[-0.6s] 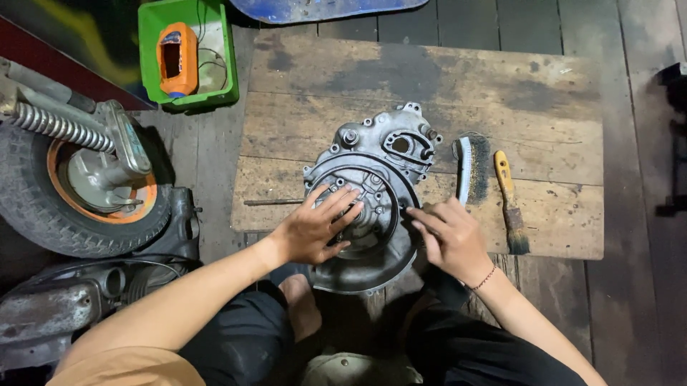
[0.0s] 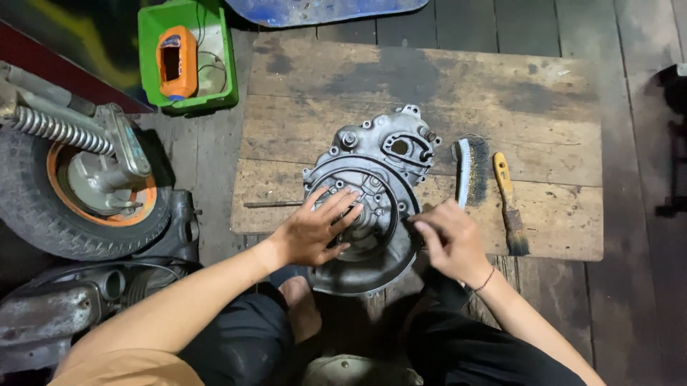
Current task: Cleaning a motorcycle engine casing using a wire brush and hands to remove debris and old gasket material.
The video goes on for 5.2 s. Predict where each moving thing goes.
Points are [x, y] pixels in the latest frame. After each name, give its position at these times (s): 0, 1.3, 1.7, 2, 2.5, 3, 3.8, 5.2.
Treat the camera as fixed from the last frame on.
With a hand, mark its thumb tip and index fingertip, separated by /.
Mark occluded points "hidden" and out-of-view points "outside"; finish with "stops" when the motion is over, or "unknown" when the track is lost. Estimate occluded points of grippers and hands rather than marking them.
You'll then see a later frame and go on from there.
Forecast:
small dark metal scraper: [412, 223] [440, 225] [429, 238] [432, 258] [490, 247] hidden hidden hidden
left hand: [350, 247]/[364, 206] [350, 246]/[364, 205] [349, 246]/[364, 206] [349, 246]/[364, 206] [409, 274]/[430, 235] [402, 242]/[429, 200] [404, 238]/[409, 172] [380, 208]/[401, 175]
right hand: [418, 224]/[413, 222] [438, 226]/[430, 228] [426, 241]/[416, 242] [425, 269]/[418, 253] [486, 244]/[472, 256] [440, 258]/[431, 245] [425, 223]/[416, 199] [410, 232]/[406, 225]

